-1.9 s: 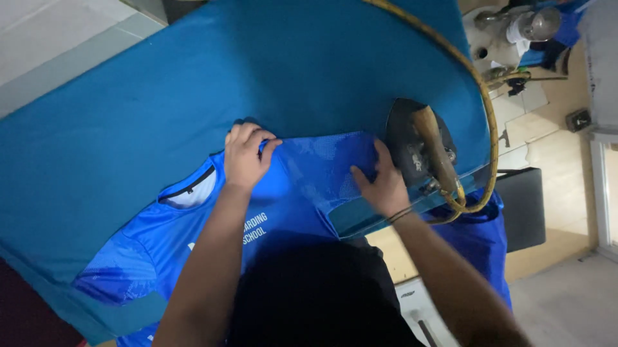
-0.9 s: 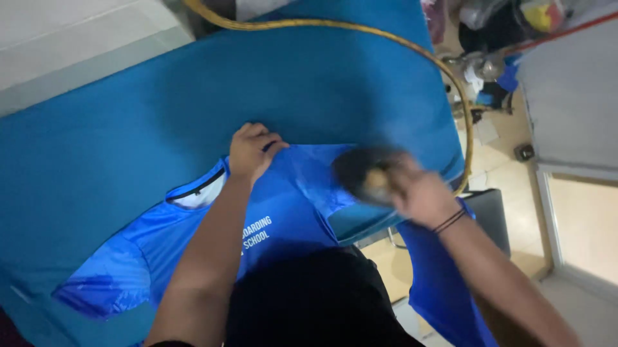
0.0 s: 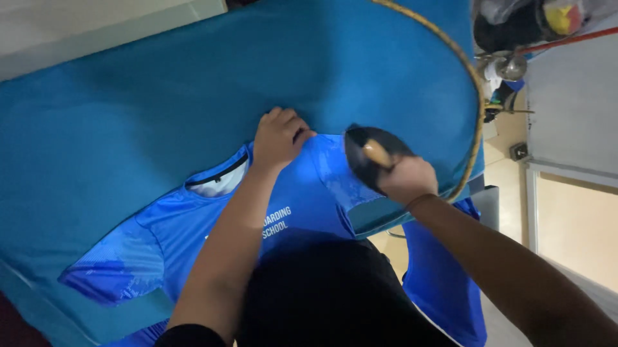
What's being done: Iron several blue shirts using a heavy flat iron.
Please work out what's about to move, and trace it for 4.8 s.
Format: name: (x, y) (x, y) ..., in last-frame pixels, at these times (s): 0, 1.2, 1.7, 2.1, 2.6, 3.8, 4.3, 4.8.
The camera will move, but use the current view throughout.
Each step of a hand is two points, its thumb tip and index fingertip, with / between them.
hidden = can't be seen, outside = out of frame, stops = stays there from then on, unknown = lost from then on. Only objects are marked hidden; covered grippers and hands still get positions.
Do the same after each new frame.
black flat iron with wooden handle: (380, 162) (285, 155) (264, 176) (221, 202) (209, 233) (193, 234) (142, 233) (86, 280)
blue printed T-shirt: (261, 222) (255, 231) (258, 242) (257, 250) (263, 255) (235, 281) (223, 288) (236, 276)
left hand: (316, 133)/(304, 132) (191, 184)/(186, 179) (193, 181)/(183, 181) (181, 202)/(170, 197) (137, 240)/(119, 250) (89, 317)/(72, 294) (84, 324)/(73, 294) (126, 302)/(67, 305)
right hand: (383, 176)/(389, 174) (292, 169)/(296, 163) (277, 188)/(279, 184) (224, 218)/(228, 214) (217, 247)/(221, 241) (205, 248)/(203, 234) (152, 252)/(161, 239) (96, 297)/(106, 282)

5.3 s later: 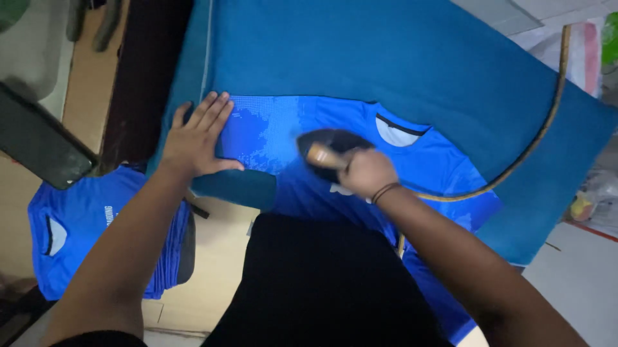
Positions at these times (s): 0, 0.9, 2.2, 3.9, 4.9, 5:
black flat iron with wooden handle: (334, 156) (372, 112) (405, 162) (543, 206) stops
blue printed T-shirt: (357, 198) (353, 190) (369, 199) (381, 103) (401, 100) (396, 103)
left hand: (242, 172)/(228, 102) (239, 172)/(222, 99) (355, 240)/(358, 201) unknown
right hand: (342, 163)/(345, 162) (379, 129)/(386, 125) (405, 160)/(402, 155) (573, 55)/(572, 58) (437, 230)/(442, 224) (442, 219)/(451, 218)

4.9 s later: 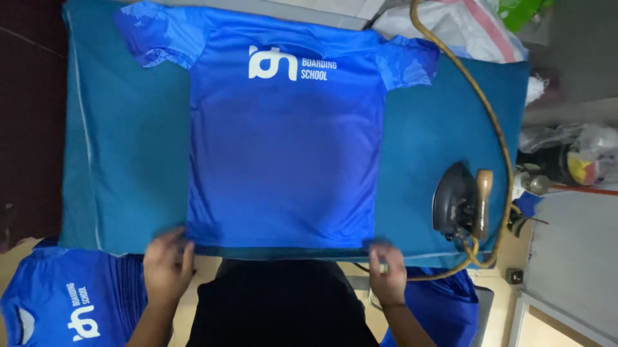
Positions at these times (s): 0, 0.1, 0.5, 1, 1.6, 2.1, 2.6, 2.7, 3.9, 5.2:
black flat iron with wooden handle: (460, 202) (460, 202) (460, 202) (460, 202) (377, 219) (367, 276) (392, 151) (375, 135) (236, 120) (342, 222)
blue printed T-shirt: (285, 140) (284, 143) (288, 138) (288, 133) (322, 151) (331, 193) (348, 166) (348, 166) (176, 177) (256, 151)
left hand: (195, 245)/(184, 243) (192, 233)/(174, 228) (185, 234)/(176, 228) (195, 235)/(177, 226) (318, 183)/(319, 172) (368, 159)/(366, 154) (385, 207)/(385, 203) (381, 250)/(386, 233) (184, 269)/(164, 240) (217, 250)/(208, 229)
right hand: (365, 253)/(369, 245) (370, 239)/(379, 235) (372, 240)/(376, 234) (399, 230)/(411, 228) (388, 237)/(405, 213) (376, 293)/(381, 284) (407, 161)/(409, 158) (395, 140)/(396, 139) (209, 135)/(214, 130) (347, 244)/(352, 244)

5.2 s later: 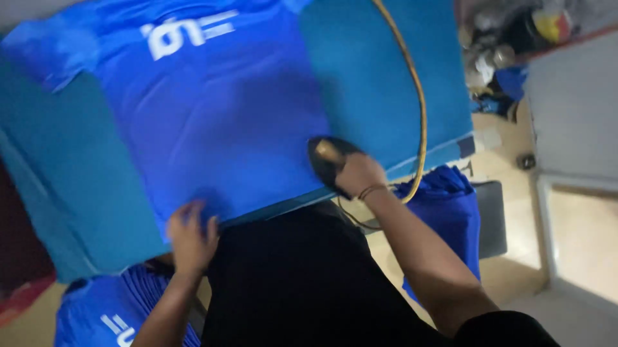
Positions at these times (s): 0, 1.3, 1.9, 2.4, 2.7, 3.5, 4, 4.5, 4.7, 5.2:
black flat iron with wooden handle: (335, 164) (394, 144) (394, 144) (394, 144) (394, 144) (394, 144) (402, 117) (410, 118) stops
blue printed T-shirt: (212, 111) (251, 60) (135, 211) (231, 169) (232, 167) (247, 193) (250, 192) (248, 191) (246, 191) (253, 194)
right hand: (336, 171)/(343, 171) outside (513, 205)/(501, 166) (356, 231)/(358, 227) (329, 187)/(342, 185) (350, 208)/(352, 209) (405, 125)/(429, 120) (364, 134)/(375, 131) (365, 138)/(372, 138) (371, 127)/(373, 132)

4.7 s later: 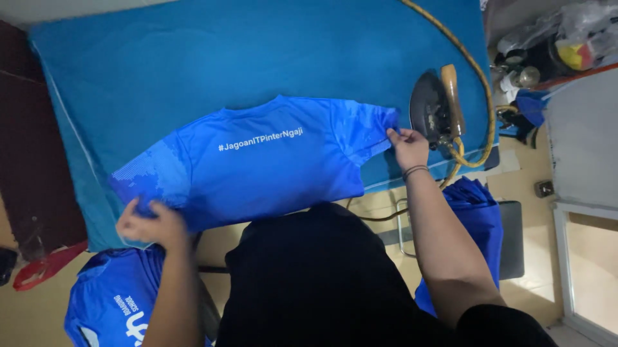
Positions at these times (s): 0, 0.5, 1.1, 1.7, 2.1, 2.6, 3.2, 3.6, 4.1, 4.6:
black flat iron with wooden handle: (436, 109) (436, 109) (436, 109) (436, 109) (421, 109) (385, 120) (331, 128) (291, 138) (245, 145) (202, 139)
blue printed T-shirt: (268, 173) (274, 173) (318, 163) (316, 163) (304, 163) (303, 169) (287, 157) (265, 175) (262, 189) (235, 193)
left hand: (152, 206)/(136, 206) (325, 122)/(327, 111) (354, 96)/(351, 92) (348, 103)/(345, 100) (344, 104)/(341, 101) (340, 109)/(338, 107) (248, 108)/(237, 102) (228, 118)/(211, 114) (136, 200)/(117, 197) (171, 220)/(140, 204)
right hand: (393, 131)/(399, 131) (400, 118)/(402, 124) (403, 136)/(424, 119) (391, 135)/(416, 110) (432, 132)/(434, 116) (394, 137)/(389, 134) (350, 137)/(347, 133) (312, 141)/(312, 137) (256, 152)/(259, 146) (202, 148)/(208, 140)

